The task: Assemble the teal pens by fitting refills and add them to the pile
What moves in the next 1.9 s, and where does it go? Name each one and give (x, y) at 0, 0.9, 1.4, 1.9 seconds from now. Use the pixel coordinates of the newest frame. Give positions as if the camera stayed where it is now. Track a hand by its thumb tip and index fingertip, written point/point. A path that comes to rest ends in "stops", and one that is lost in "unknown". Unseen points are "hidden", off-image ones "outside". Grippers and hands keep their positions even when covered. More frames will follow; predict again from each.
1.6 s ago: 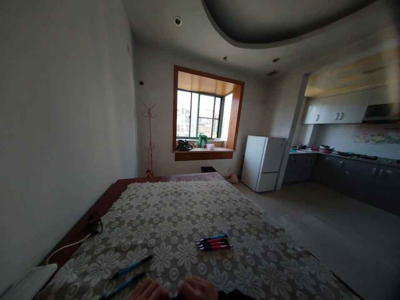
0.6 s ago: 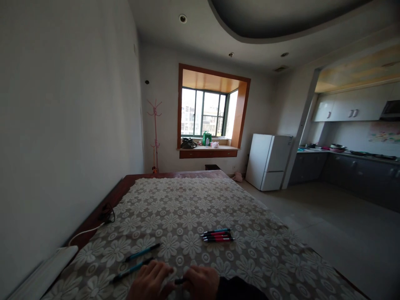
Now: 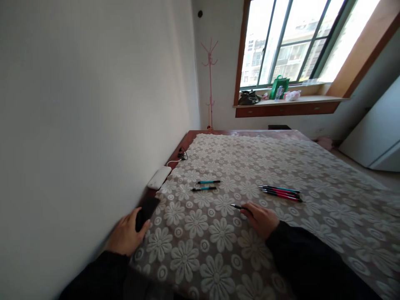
left hand: (146, 219)/(141, 208) (179, 221)/(178, 210) (238, 206)/(235, 208) (241, 203)/(240, 205)

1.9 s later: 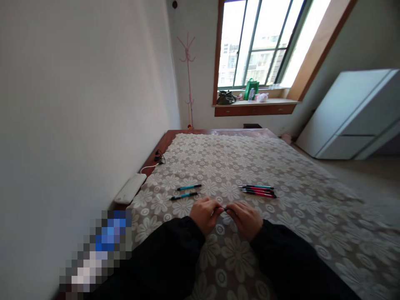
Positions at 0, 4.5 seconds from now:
teal pen with black grip: (225, 209) (251, 195)
left hand: (224, 209)/(222, 210) (194, 196)/(201, 194)
right hand: (228, 210)/(227, 211) (262, 199)/(258, 196)

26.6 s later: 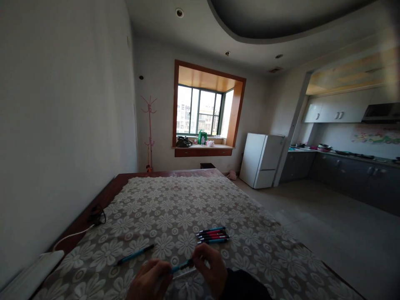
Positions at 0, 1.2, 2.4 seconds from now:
teal pen with black grip: (181, 268) (181, 280) (176, 275)
right hand: (193, 258)/(193, 259) (192, 268)/(189, 267) (187, 278)/(182, 275)

